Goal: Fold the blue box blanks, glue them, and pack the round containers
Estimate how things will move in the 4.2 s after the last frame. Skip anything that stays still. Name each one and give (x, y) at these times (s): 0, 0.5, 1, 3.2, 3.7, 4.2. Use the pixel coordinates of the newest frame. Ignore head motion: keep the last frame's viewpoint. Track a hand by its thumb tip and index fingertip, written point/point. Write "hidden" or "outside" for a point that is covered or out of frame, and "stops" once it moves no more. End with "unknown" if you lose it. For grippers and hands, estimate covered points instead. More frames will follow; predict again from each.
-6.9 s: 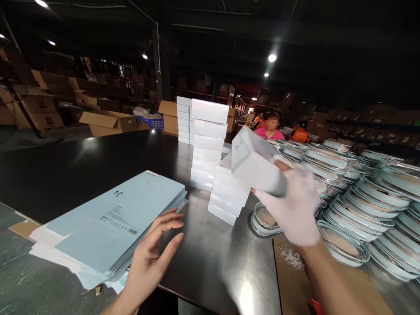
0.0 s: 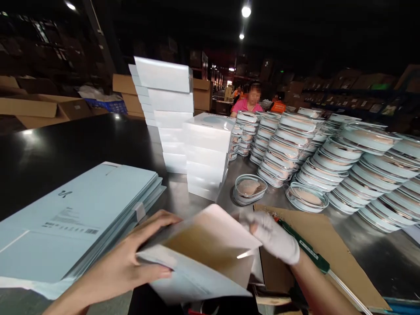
pale blue product box: (200, 258) (174, 236) (212, 245) (213, 225) (214, 232) (212, 234)
green hot glue gun: (303, 248) (303, 248) (303, 248) hidden (287, 235) hidden
round clear container with blue rim: (249, 188) (257, 180) (243, 203) hidden hidden hidden
left hand: (173, 270)/(180, 226) (152, 240)/(158, 230) (185, 257)/(197, 211) (216, 240)/(217, 216) (203, 240)/(206, 215) (187, 256)/(199, 226)
right hand: (238, 217)/(233, 214) (256, 177)/(259, 177) (273, 179)/(267, 182) unknown

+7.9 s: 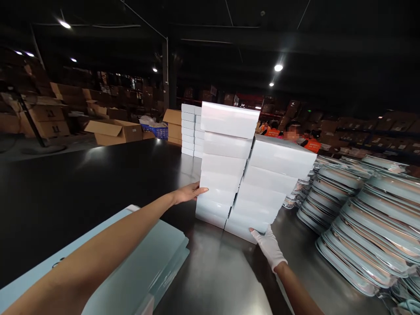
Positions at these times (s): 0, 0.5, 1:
pale blue product box: (271, 178) (262, 183) (262, 183)
pale blue product box: (281, 156) (271, 160) (269, 161)
stack of pale blue boxes: (256, 210) (249, 221) (247, 223)
stack of pale blue boxes: (222, 164) (212, 172) (214, 178)
left hand: (210, 188)/(211, 187) (193, 196)/(196, 195) (212, 115)/(203, 97)
right hand: (252, 226)/(254, 222) (249, 240)/(255, 223) (277, 228)/(285, 212)

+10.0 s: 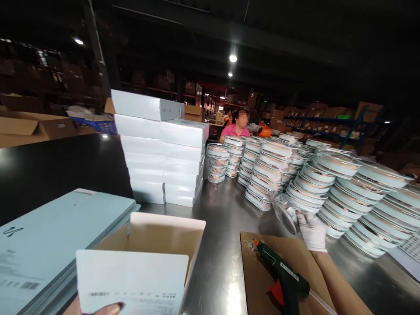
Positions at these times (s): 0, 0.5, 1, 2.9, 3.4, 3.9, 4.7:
pale blue product box: hidden (188, 278) (180, 269) (194, 252) (193, 260) (189, 261) (181, 267)
green hot glue gun: (283, 276) (283, 276) (283, 276) hidden hidden hidden (259, 266)
round clear container with blue rim: (289, 214) (256, 226) (180, 254) hidden hidden hidden hidden

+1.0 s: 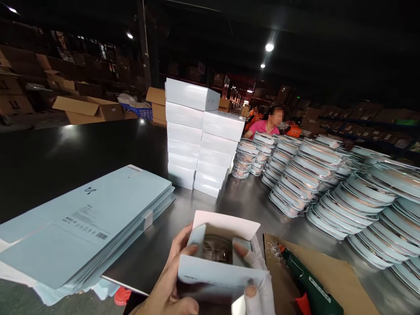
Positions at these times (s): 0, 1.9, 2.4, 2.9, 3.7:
pale blue product box: (220, 262) (229, 249) (226, 256) (224, 256) (221, 261)
left hand: (192, 295)/(198, 244) (227, 274)/(230, 245) (212, 266)/(216, 240) (205, 275)/(216, 246) (206, 269)/(213, 256)

